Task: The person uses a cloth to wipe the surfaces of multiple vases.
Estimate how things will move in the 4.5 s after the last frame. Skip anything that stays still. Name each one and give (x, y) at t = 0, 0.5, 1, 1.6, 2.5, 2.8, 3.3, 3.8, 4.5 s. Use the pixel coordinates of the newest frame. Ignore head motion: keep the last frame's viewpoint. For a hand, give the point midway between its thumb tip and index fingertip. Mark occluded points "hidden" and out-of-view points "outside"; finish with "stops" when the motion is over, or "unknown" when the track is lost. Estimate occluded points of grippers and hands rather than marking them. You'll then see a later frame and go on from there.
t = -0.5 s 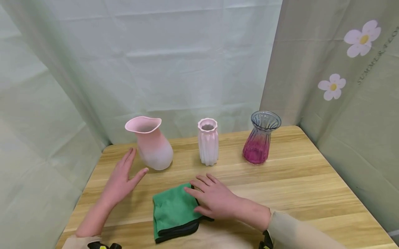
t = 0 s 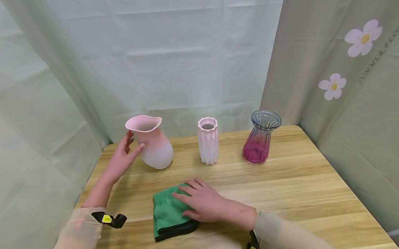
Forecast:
green cloth with black trim: (173, 211) (173, 211) (169, 207) (169, 205) (170, 204) (170, 204) (171, 205) (169, 201) (175, 166)
left hand: (129, 137) (136, 132) stops
right hand: (170, 206) (163, 211) (161, 217) (159, 220) (161, 217) (161, 219) (162, 228) (163, 210) (175, 162)

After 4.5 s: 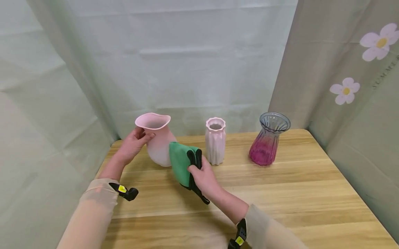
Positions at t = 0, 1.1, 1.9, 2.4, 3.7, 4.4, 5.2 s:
green cloth with black trim: (184, 165) (170, 140) (164, 141) (168, 145) (175, 155) (168, 138) (167, 142)
right hand: (182, 160) (169, 131) (161, 129) (166, 136) (173, 146) (166, 127) (167, 134)

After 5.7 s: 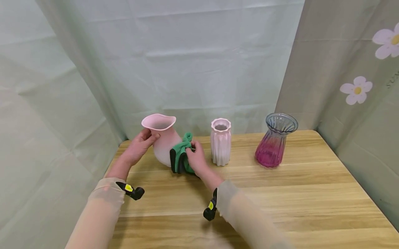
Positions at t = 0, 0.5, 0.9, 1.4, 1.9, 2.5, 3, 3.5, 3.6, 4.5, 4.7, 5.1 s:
green cloth with black trim: (181, 156) (181, 156) (178, 150) (171, 139) (174, 139) (185, 143) (185, 145) (186, 145) (186, 145) (176, 138) (172, 138) (172, 139)
right hand: (179, 146) (180, 147) (176, 141) (169, 129) (173, 129) (184, 133) (184, 135) (185, 135) (186, 135) (175, 128) (169, 126) (166, 127)

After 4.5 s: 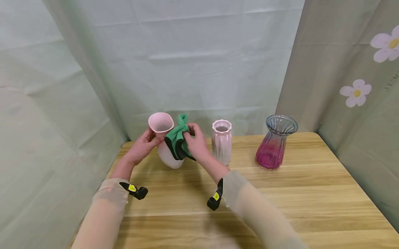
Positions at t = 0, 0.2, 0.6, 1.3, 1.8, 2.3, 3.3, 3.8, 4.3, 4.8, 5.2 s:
green cloth with black trim: (178, 139) (174, 139) (173, 140) (180, 152) (184, 158) (179, 146) (174, 140) (180, 153) (182, 158) (178, 148) (174, 138)
right hand: (177, 129) (170, 127) (168, 128) (176, 141) (180, 148) (175, 136) (169, 130) (178, 144) (180, 148) (176, 139) (171, 129)

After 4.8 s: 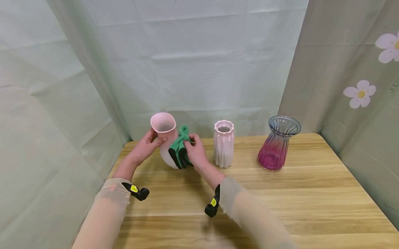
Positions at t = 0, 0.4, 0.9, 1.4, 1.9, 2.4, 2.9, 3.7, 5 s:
green cloth with black trim: (180, 148) (176, 138) (178, 138) (192, 141) (193, 143) (193, 144) (192, 144) (181, 140) (177, 141)
right hand: (177, 139) (173, 129) (175, 129) (189, 131) (190, 133) (191, 134) (189, 134) (179, 130) (172, 130)

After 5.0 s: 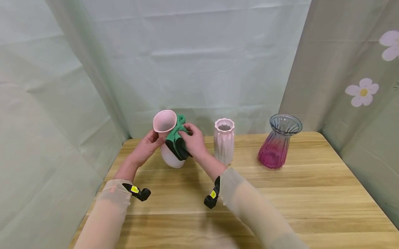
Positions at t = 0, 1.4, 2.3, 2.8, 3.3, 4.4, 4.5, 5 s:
green cloth with black trim: (176, 139) (183, 151) (175, 135) (177, 139) (186, 156) (177, 136) (176, 133) (182, 134)
right hand: (172, 129) (180, 140) (173, 125) (175, 130) (184, 147) (174, 127) (174, 125) (180, 124)

